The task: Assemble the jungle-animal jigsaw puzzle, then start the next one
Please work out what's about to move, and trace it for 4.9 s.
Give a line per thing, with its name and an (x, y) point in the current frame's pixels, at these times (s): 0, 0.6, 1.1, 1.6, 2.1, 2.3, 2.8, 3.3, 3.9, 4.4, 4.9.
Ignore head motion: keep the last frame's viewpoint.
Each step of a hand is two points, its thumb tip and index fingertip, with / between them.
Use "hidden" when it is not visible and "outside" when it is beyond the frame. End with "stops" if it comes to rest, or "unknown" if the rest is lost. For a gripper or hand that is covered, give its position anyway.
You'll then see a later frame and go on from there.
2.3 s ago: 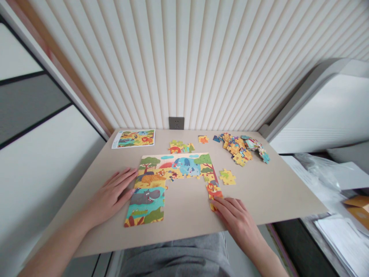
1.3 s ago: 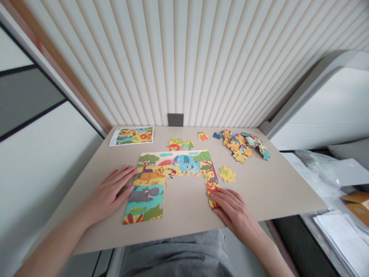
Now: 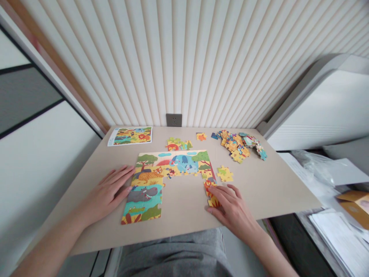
red and yellow leaf puzzle piece: (213, 201) (217, 197) (202, 156) stops
red lion mane puzzle piece: (172, 147) (172, 147) (172, 147) (173, 145) (191, 152) (201, 174) (198, 183) stops
left hand: (131, 189)/(136, 170) (132, 189)/(137, 171) (132, 189)/(137, 171) (133, 188)/(138, 171) (132, 189)/(137, 171) (129, 189)/(135, 171) (191, 225)/(195, 208) (194, 207)/(195, 188) (194, 207)/(195, 186) stops
right hand: (211, 208)/(207, 190) (219, 205)/(216, 185) (198, 157)/(199, 148) (175, 148)/(170, 142) (193, 157)/(186, 144) (205, 180)/(198, 162) (210, 186)/(205, 180) (210, 197)/(203, 188) stops

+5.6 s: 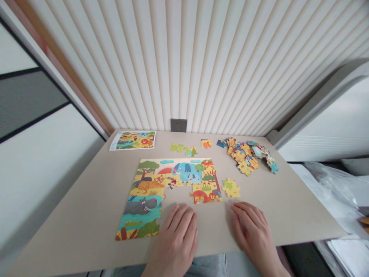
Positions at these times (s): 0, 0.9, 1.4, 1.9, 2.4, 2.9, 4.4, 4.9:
orange lion body puzzle piece: (206, 144) (206, 145) (205, 145) (208, 144) (180, 200) (180, 201) (186, 221) (201, 211)
left hand: (194, 232)/(199, 217) (122, 216)/(125, 198) stops
right hand: (236, 219)/(231, 210) (209, 152)/(211, 149) (204, 147)/(208, 145) (207, 149)/(210, 137) (188, 209)/(180, 186) (190, 207)/(182, 189) (192, 240)/(190, 218) (211, 224)/(202, 206)

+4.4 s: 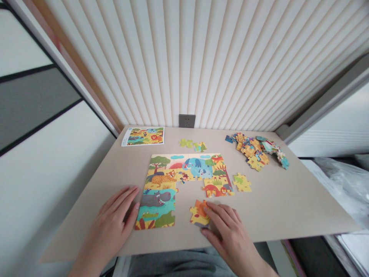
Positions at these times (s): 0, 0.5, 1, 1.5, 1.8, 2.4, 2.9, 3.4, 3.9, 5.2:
orange lion body puzzle piece: (201, 213) (214, 204) (213, 208) (213, 208) (215, 208) (214, 208) (214, 206) (214, 206) (215, 206) (228, 195)
right hand: (206, 231)/(204, 210) (224, 216)/(215, 199) (224, 224)/(213, 213) (226, 228)/(215, 218) (232, 235)/(221, 225) (210, 216)/(217, 196) (211, 216)/(219, 194) (215, 215)/(216, 196) (216, 214)/(213, 198) (227, 203)/(230, 185)

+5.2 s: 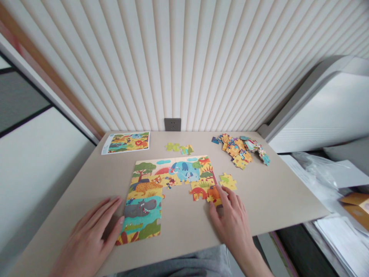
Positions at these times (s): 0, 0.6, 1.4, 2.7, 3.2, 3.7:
right hand: (214, 203)/(216, 186) (211, 205)/(217, 186) (234, 192)/(234, 181) (230, 192)/(229, 179) (229, 189)/(228, 172) (230, 190)/(231, 171)

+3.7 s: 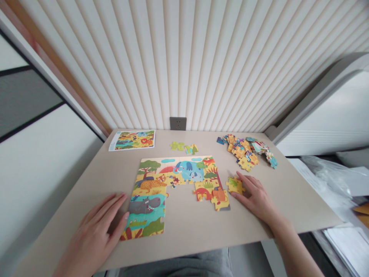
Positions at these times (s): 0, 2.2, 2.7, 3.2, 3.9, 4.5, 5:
yellow puzzle piece with red mark: hidden (266, 156) (224, 166) (224, 162) stops
yellow-green patterned puzzle piece: (178, 146) (178, 146) (178, 146) (178, 146) (178, 146) (187, 144) (203, 197)
right hand: (235, 192)/(236, 172) (270, 163)/(266, 158) (226, 173)/(232, 164) (225, 168)/(227, 162) (191, 155)/(187, 146) (191, 142)/(184, 145) (209, 188)/(204, 193)

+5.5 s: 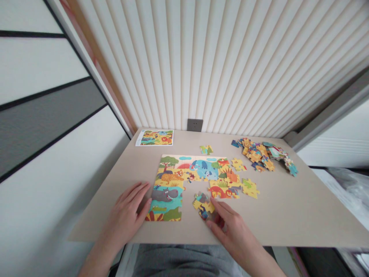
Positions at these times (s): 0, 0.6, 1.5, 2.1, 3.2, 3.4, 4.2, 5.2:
yellow-green patterned puzzle piece: (204, 206) (200, 203) (198, 201) (191, 191) (190, 203) (188, 209) (193, 212) (190, 208)
right hand: (210, 221)/(207, 198) (202, 214)/(204, 204) (200, 212)/(202, 194) (193, 200)/(195, 186) (193, 212)/(193, 196) (194, 211)/(192, 201) (199, 222)/(196, 200) (197, 217)/(185, 199)

